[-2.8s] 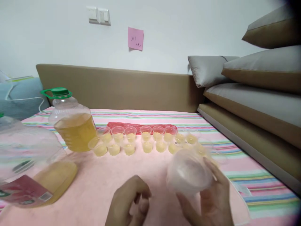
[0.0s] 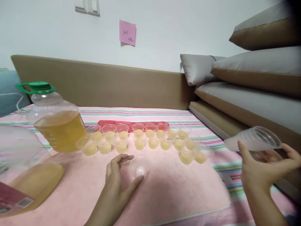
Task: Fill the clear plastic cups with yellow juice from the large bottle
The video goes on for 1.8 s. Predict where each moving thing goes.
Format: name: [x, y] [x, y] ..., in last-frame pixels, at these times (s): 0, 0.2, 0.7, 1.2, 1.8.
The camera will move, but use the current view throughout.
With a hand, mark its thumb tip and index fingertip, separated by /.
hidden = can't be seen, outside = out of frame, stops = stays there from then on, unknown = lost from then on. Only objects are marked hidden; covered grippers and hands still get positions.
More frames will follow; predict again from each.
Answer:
stack of clear plastic cups: [254, 140] [240, 143] [229, 147] stops
left hand: [138, 173]/[127, 158] [140, 174]/[130, 159] [141, 175]/[133, 160] [139, 176]/[131, 159] [119, 162]/[121, 172]
right hand: [232, 144]/[281, 146] [225, 143]/[260, 144] [219, 149]/[245, 146] [242, 150]/[263, 151] [139, 182]/[151, 157]

